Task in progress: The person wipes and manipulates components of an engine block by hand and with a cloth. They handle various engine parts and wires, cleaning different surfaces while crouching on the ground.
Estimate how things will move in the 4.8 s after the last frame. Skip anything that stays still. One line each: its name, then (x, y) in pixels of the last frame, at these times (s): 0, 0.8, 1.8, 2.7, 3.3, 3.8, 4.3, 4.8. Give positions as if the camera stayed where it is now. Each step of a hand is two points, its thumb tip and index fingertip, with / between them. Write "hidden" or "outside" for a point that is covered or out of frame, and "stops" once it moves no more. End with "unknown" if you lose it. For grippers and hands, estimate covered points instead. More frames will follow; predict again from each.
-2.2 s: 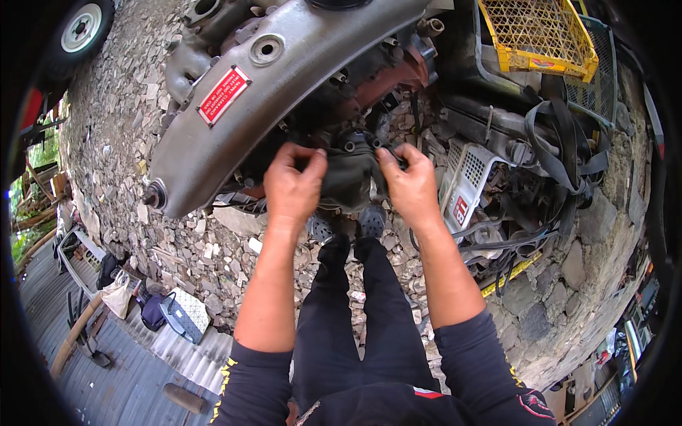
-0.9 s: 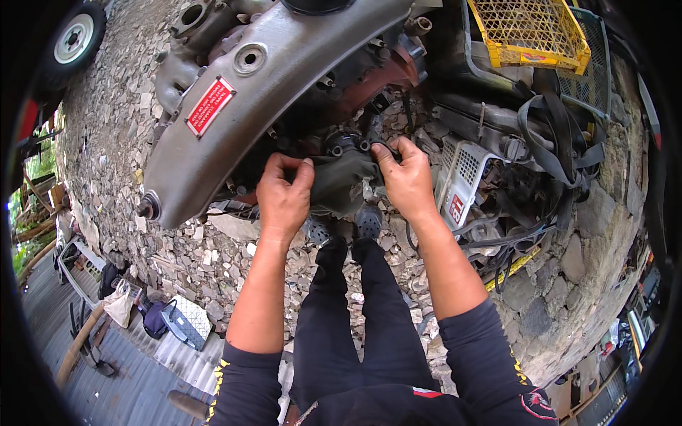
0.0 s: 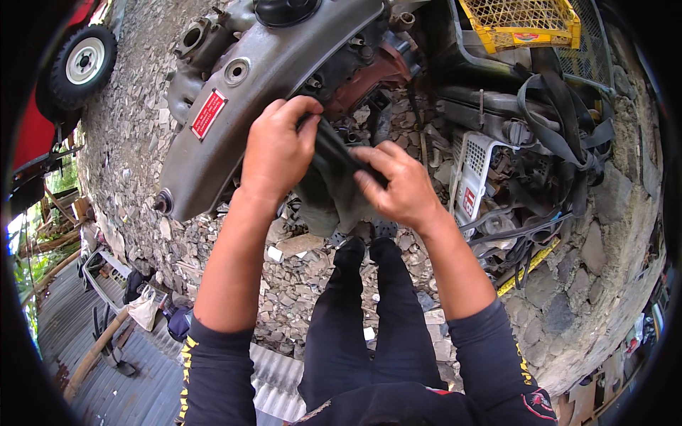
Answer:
dark green cloth rag: (330, 176) (342, 174) (335, 168) (335, 166) (336, 169) (337, 169) (396, 167) (338, 194)
left hand: (315, 120)/(313, 111) (337, 130)/(329, 126) (330, 119)/(325, 116) (322, 121)/(318, 118) (319, 117)/(312, 117) (324, 113)/(314, 112) (382, 195)/(376, 191) (319, 174)/(312, 169)
right hand: (365, 173)/(360, 156) (396, 186)/(372, 157) (386, 178)/(365, 147) (381, 130)/(360, 114) (376, 124)/(355, 116) (376, 121)/(357, 111) (435, 176)/(425, 162) (374, 205)/(373, 197)

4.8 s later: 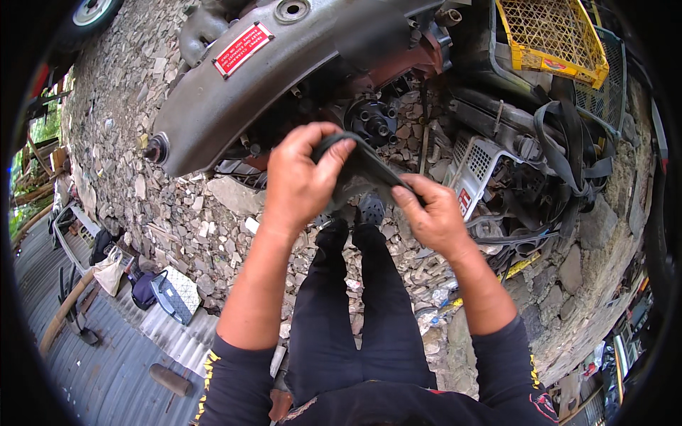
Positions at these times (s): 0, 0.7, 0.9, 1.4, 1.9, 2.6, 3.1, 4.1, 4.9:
dark green cloth rag: (362, 170) (344, 149) (338, 152) (342, 153) (335, 148) (340, 155) (341, 159) (336, 147) (338, 156)
left hand: (348, 145)/(338, 138) (357, 95)/(344, 92) (358, 103)/(347, 100) (352, 92)/(343, 94) (331, 91)/(320, 91) (356, 99)/(345, 97) (350, 115)/(338, 106) (355, 107)/(337, 98) (355, 114)/(344, 98)
right hand: (397, 189)/(395, 181) (373, 147)/(364, 170) (370, 155)/(360, 172) (368, 146)/(356, 154) (365, 148)/(356, 161) (370, 142)/(359, 154) (367, 144)/(361, 155) (361, 144)/(363, 153) (361, 149)/(362, 154)

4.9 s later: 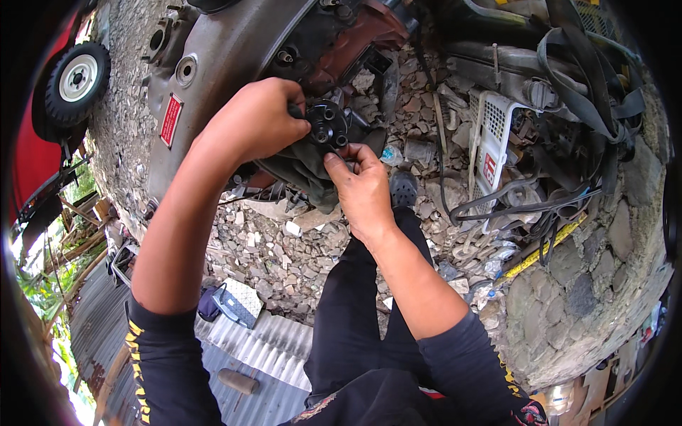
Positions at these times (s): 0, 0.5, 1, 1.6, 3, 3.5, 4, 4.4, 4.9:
dark green cloth rag: (304, 168) (309, 171) (314, 164) (313, 164) (328, 165) (325, 166) (326, 168) (337, 161) (328, 158)
left hand: (304, 124)/(293, 111) (297, 128)/(291, 132) (301, 88)/(295, 90) (286, 97)/(281, 98) (304, 162)/(321, 142) (305, 164)/(319, 141) (310, 163)/(320, 143) (304, 163)/(321, 140) (299, 134)/(296, 125)
right hand: (328, 154)/(333, 157) (335, 147)/(338, 154) (343, 148)/(353, 157) (347, 147)/(361, 150) (373, 129)/(355, 122) (392, 166)/(353, 148) (363, 154)/(354, 133) (352, 122)/(362, 122) (361, 118)/(379, 120)

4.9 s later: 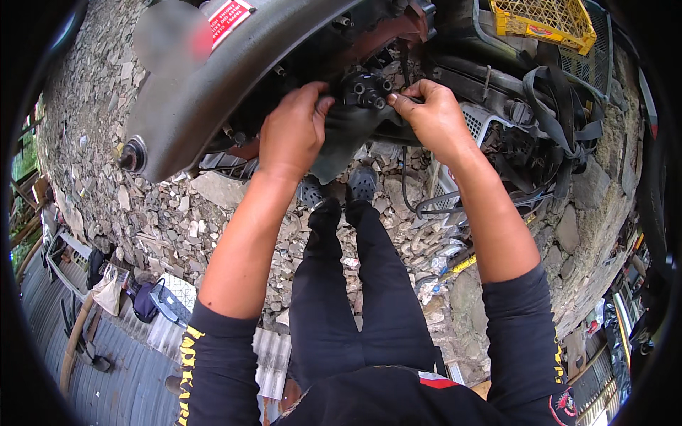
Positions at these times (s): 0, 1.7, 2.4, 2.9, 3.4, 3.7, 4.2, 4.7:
dark green cloth rag: (350, 130) (336, 131) (369, 161) (347, 182) (345, 134) (328, 138) (336, 131) (330, 125)
left hand: (327, 99)/(322, 89) (311, 75)/(304, 74) (324, 148)/(318, 147) (326, 196)/(318, 196) (366, 64)/(343, 53) (342, 62)/(318, 48) (345, 58)/(329, 56) (341, 68)/(330, 60)
right hand: (391, 98)/(403, 104) (386, 95)/(398, 97) (404, 168)/(410, 164) (382, 194)/(382, 189) (377, 124)/(359, 134) (365, 120)/(347, 128) (367, 121)/(348, 128) (360, 128)/(361, 124)

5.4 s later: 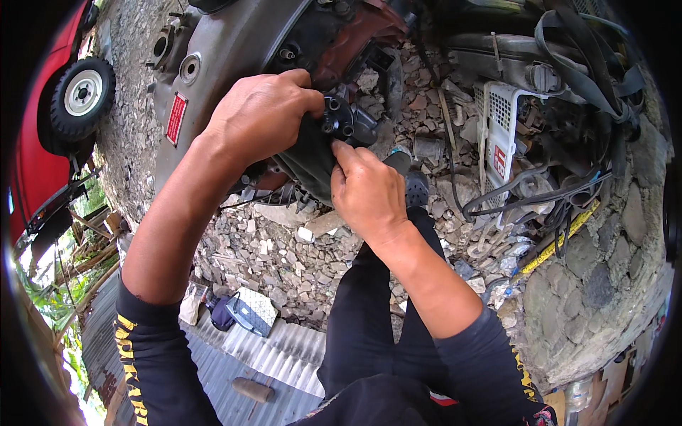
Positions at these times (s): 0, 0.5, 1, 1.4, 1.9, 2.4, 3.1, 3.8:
left hand: (291, 105)/(308, 109) (297, 111)/(306, 110) (302, 114)/(305, 108) (306, 111)/(290, 104) (299, 107)/(284, 100) (309, 86)/(293, 83) (315, 87)/(300, 85) (318, 81)/(305, 79)
right hand: (342, 167)/(335, 144) (348, 164)/(339, 141) (357, 177)/(341, 143) (356, 175)/(340, 144) (354, 175)/(337, 144) (350, 176)/(336, 145) (350, 170)/(341, 150) (352, 163)/(348, 151)

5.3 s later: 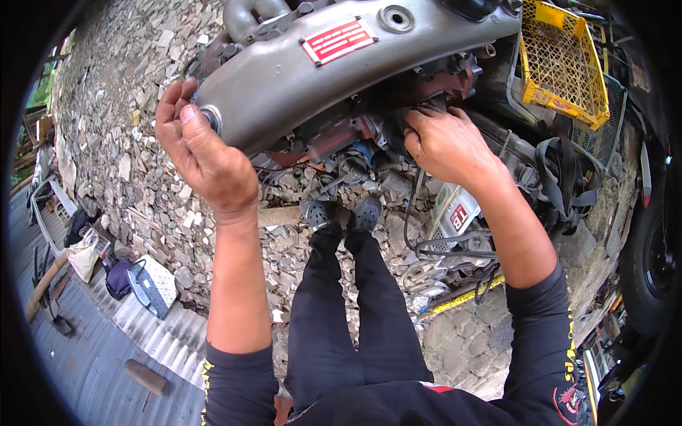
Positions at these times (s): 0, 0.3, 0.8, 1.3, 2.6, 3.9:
dark green cloth rag: (396, 128) (394, 124) (392, 130) (460, 141) (421, 120) (418, 122)
left hand: (180, 110)/(177, 82) (209, 97)/(204, 84) (207, 96)/(200, 84) (207, 96)/(200, 85) (183, 124)/(177, 112) (173, 130)/(167, 125)
right hand: (416, 136)/(410, 125) (411, 136)/(409, 125) (403, 138)/(397, 130) (464, 149)/(460, 141) (431, 153)/(422, 141) (426, 142)/(408, 137)

